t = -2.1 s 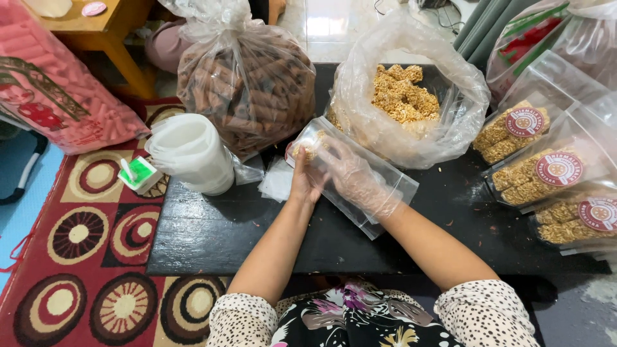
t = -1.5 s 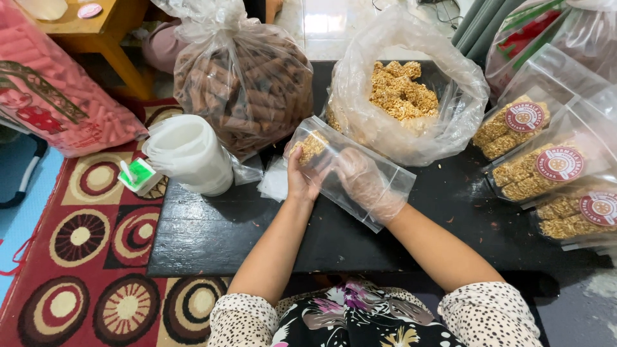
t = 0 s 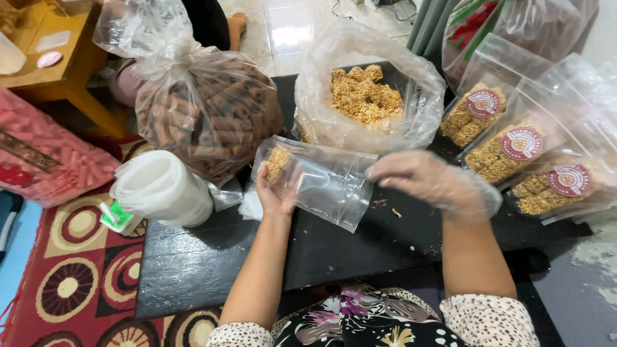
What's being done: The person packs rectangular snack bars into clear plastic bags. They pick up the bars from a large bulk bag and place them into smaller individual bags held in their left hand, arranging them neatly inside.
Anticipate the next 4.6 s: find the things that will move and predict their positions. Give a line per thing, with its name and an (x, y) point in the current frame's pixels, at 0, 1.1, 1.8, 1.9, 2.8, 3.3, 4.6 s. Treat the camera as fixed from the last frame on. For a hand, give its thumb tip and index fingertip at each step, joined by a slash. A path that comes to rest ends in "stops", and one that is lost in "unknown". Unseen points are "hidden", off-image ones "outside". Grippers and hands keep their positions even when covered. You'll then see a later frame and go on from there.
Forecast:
right hand: (379, 183)/(368, 178) (362, 84)/(350, 73) (339, 93)/(346, 95) (339, 90)/(344, 91) (371, 103)/(362, 86) (383, 114)/(376, 66) (368, 123)/(372, 70)

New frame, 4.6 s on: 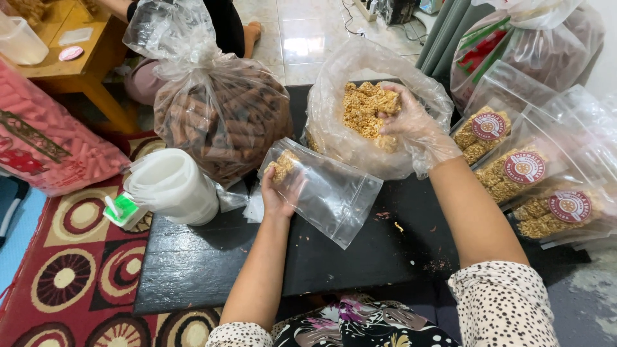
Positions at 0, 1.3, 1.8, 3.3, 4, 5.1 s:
puffed rice snack bar: (387, 101) (392, 104) (410, 145) (308, 167) (302, 160) (291, 160)
left hand: (272, 167)/(286, 170) (271, 168)/(286, 170) (270, 168)/(284, 170) (284, 166)/(293, 165) stops
right hand: (376, 136)/(384, 85) (393, 128)/(395, 91) (423, 151)/(409, 126) (308, 179)/(318, 162) (306, 170)/(316, 154) (300, 186)/(295, 171)

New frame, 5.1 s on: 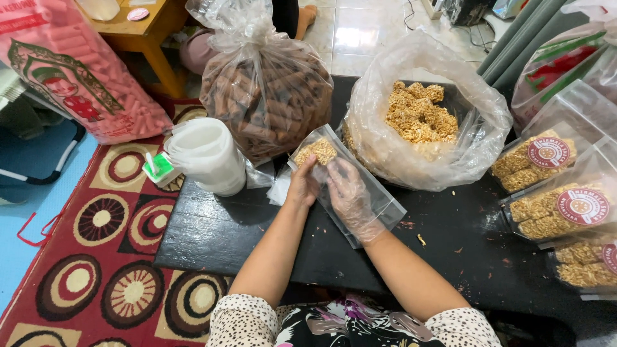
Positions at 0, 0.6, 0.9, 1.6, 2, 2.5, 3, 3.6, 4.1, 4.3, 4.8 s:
right hand: (328, 178)/(327, 162) (325, 180)/(324, 162) (325, 180)/(322, 161) (327, 183)/(317, 165) (328, 181)/(318, 160) (329, 181)/(321, 160) (330, 184)/(321, 158) (328, 185)/(322, 160) (325, 183)/(321, 161) (323, 183)/(323, 175) (324, 190)/(318, 187)

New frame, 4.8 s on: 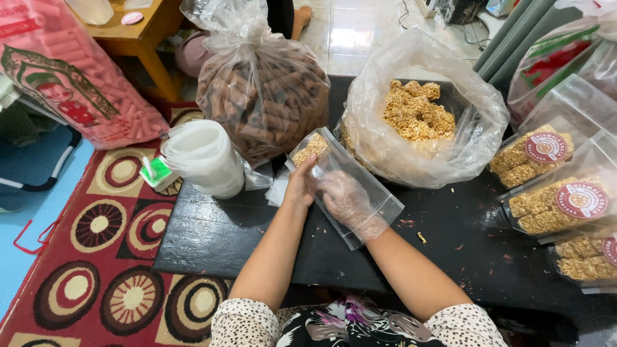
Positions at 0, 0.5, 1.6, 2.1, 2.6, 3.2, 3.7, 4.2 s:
puffed rice snack bar: hidden hidden hidden hidden hidden hidden (389, 90) (427, 137)
open bulk bag of puffed rice bars: (424, 111) (424, 111) (414, 129) (416, 123) stops
left hand: (313, 153)/(313, 159) (306, 153)/(317, 159) (301, 153)/(313, 159) stops
right hand: (323, 190)/(317, 187) (351, 213)/(344, 193) (358, 183)/(359, 174) (421, 133)/(401, 117) (386, 91)/(379, 75) (358, 84)/(345, 70) (390, 98)/(373, 85) (425, 146)/(433, 115)

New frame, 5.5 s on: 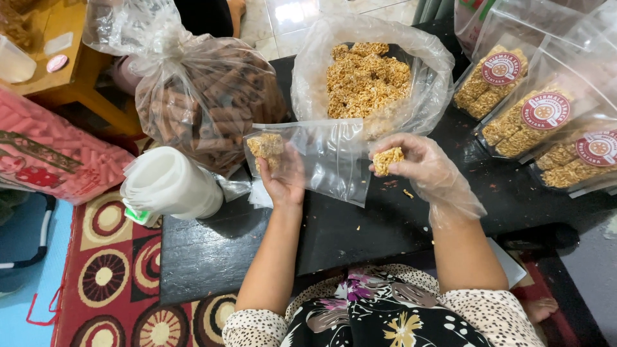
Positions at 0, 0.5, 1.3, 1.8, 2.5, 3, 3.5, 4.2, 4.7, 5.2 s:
clear plastic zip pouch: (308, 159) (318, 157) (325, 163) (324, 162) (313, 160) (332, 170) (325, 167) (324, 168) (323, 167) (312, 165)
puffed rice snack bar: (266, 160) (271, 158) (272, 157) (271, 156) (265, 159) (279, 157) (272, 155) (270, 154) (269, 154) (260, 155)
puffed rice snack bar: (265, 145) (273, 141) (279, 140) (280, 139) (270, 143) (287, 142) (281, 139) (280, 139) (279, 138) (268, 138)
puffed rice snack bar: (388, 161) (348, 172) (289, 168) (289, 165) (286, 164) (300, 167) (292, 165) (291, 165) (290, 165) (281, 163)
left hand: (260, 157)/(277, 150) (269, 154)/(282, 150) (273, 150)/(286, 144) (275, 150)/(286, 144) (263, 154)/(278, 148) (281, 158)/(291, 146) (276, 155)/(283, 145) (276, 154)/(283, 145) (276, 154)/(283, 145) (264, 153)/(271, 145)
right hand: (391, 168)/(379, 150) (343, 185)/(336, 161) (285, 174)/(283, 154) (286, 173)/(282, 154) (421, 137)/(418, 137) (438, 40)/(429, 37) (456, 3)/(445, 2) outside/(438, 0) (437, 0)/(427, 2) (425, 3)/(412, 9)

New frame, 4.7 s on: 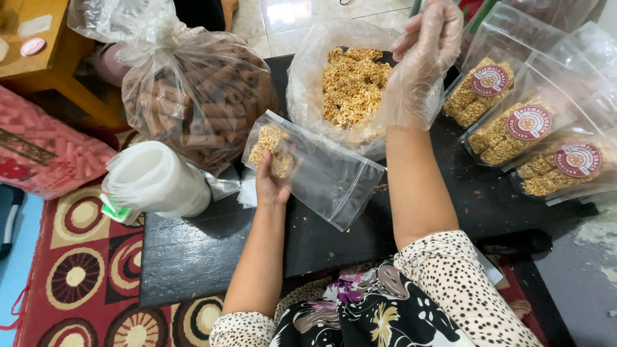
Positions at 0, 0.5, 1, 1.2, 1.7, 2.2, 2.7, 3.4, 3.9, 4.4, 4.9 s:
puffed rice snack bar: hidden hidden hidden hidden hidden hidden (351, 67) (365, 88) (369, 95) (369, 99) (375, 100)
left hand: (267, 152)/(275, 144) (255, 151)/(262, 143) (253, 153)/(267, 148) stops
right hand: (437, 10)/(426, 10) (425, 12)/(412, 16) (362, 76)/(370, 82) (379, 72)/(367, 60) (345, 65)/(327, 60) (326, 66)/(329, 57) (350, 83)/(343, 57) (369, 91)/(363, 74) (373, 80)/(370, 80) (370, 86)/(367, 88) (373, 90)/(371, 88)

